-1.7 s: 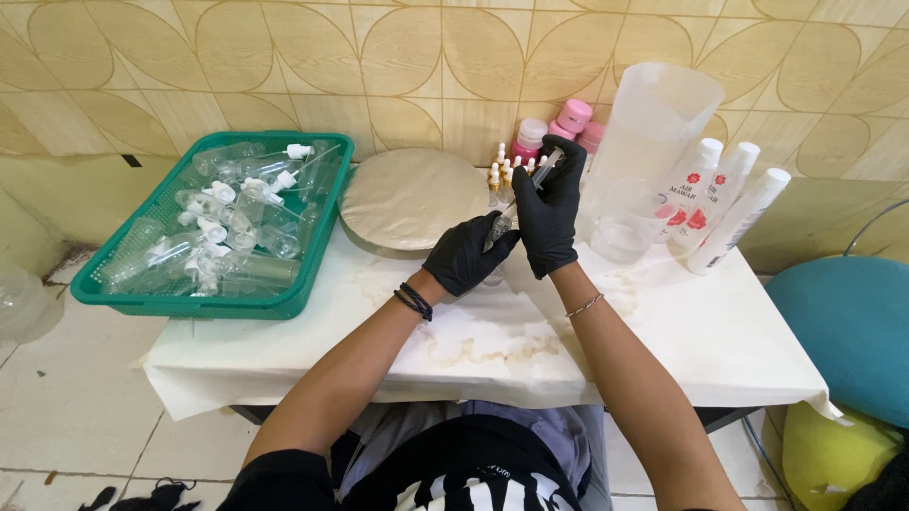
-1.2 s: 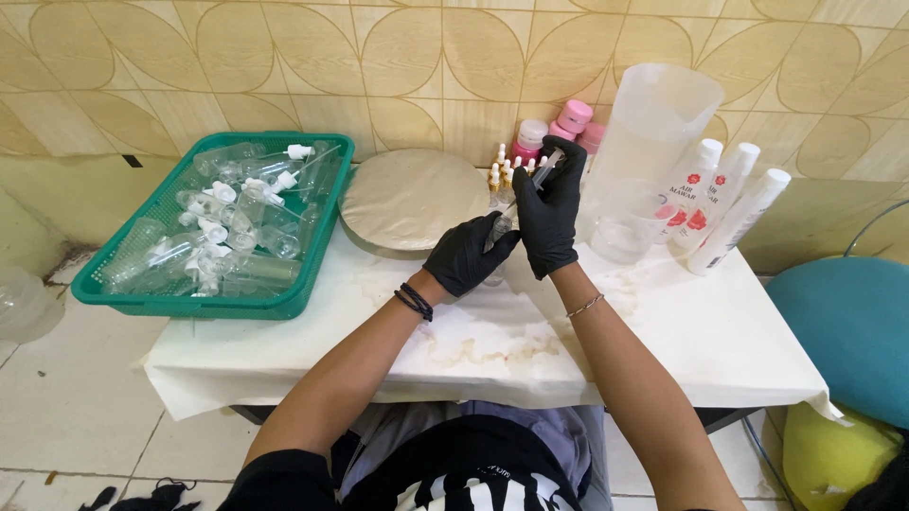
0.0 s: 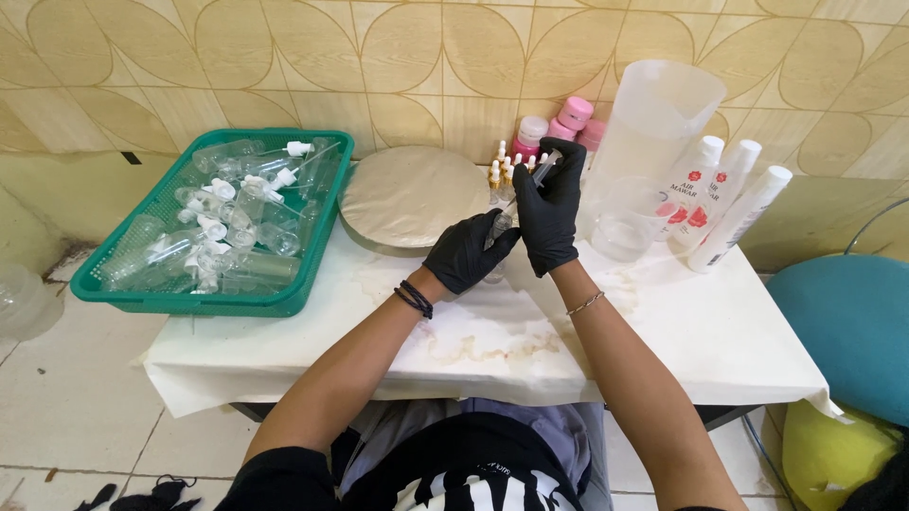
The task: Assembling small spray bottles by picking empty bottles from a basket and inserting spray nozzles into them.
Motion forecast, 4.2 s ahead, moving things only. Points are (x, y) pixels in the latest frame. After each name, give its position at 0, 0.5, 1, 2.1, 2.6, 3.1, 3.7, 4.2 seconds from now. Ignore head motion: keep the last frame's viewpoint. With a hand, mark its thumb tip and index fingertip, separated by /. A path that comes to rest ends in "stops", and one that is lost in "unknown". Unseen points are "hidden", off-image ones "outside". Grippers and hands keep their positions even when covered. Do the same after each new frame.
left hand: (517, 235)/(505, 227) (517, 236)/(504, 225) (517, 234)/(503, 226) (521, 238)/(504, 229) (522, 251)/(502, 228) (526, 251)/(503, 212) stops
right hand: (520, 160)/(551, 137) (521, 161)/(553, 138) (516, 162)/(551, 139) (493, 175)/(530, 131) (498, 176)/(534, 133) (497, 174)/(530, 132) (501, 172)/(533, 130) (506, 172)/(533, 139)

